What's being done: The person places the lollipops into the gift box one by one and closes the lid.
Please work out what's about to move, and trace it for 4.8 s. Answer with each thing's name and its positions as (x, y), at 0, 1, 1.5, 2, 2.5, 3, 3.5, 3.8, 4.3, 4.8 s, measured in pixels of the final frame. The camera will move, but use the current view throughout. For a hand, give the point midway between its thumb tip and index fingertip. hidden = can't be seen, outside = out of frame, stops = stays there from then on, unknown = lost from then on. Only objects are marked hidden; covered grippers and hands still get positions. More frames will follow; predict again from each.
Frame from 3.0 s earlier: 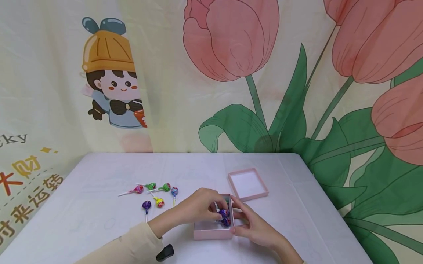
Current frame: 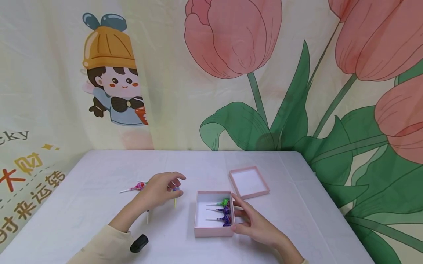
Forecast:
blue lollipop with yellow stick: (176, 189) (175, 188) (178, 188) (184, 188) (187, 189) (192, 183) (207, 181) (214, 185) (219, 193) (219, 199)
left hand: (175, 185) (168, 188) (171, 187) (176, 189) (179, 190) (185, 183) (199, 181) (205, 185) (210, 192) (210, 198)

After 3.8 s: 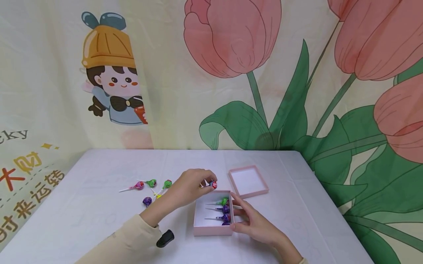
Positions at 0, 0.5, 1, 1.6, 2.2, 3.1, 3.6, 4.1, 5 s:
blue lollipop with yellow stick: (213, 184) (219, 192) (218, 198) (220, 201) (219, 202) (220, 203) (219, 203) (219, 207) (219, 209)
left hand: (205, 184) (209, 192) (209, 197) (210, 200) (211, 201) (211, 201) (211, 202) (211, 202) (178, 173)

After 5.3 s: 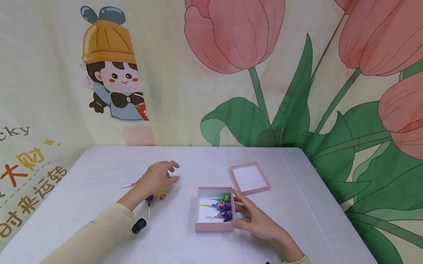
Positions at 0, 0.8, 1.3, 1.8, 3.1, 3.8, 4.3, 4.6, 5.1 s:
green lollipop: hidden (169, 180) (171, 179) (182, 179) (223, 201) (221, 207) stops
left hand: (169, 172) (161, 178) (163, 178) (174, 179) (214, 200) (213, 206) stops

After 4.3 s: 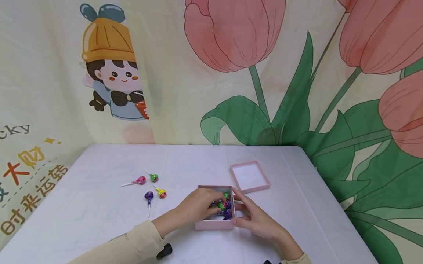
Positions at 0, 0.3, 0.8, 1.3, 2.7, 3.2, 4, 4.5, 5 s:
left hand: (212, 205) (213, 206) (212, 207) (211, 206) (200, 187) (163, 170) (148, 178) (151, 176) (154, 177)

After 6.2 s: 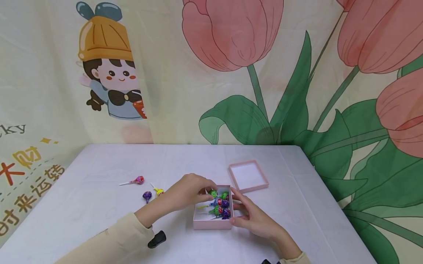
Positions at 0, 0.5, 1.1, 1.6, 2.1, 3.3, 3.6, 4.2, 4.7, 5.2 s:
green lollipop: (213, 194) (219, 207) (220, 214) (220, 216) (218, 217) stops
left hand: (205, 193) (210, 206) (211, 214) (211, 216) (209, 215) (155, 175) (139, 173) (132, 178) stops

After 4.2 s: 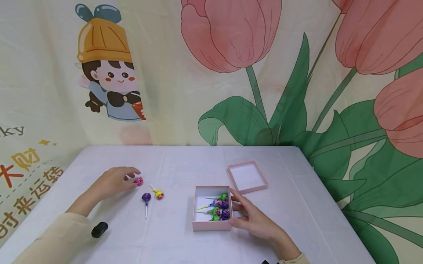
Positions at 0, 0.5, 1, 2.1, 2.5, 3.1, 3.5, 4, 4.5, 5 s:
pink lollipop: (139, 181) (139, 180) (140, 181) (176, 178) (198, 184) (216, 193) (218, 197) (218, 200) stops
left hand: (131, 179) (132, 182) (133, 181) (169, 179) (189, 184) (206, 192) (210, 197) (208, 199) stops

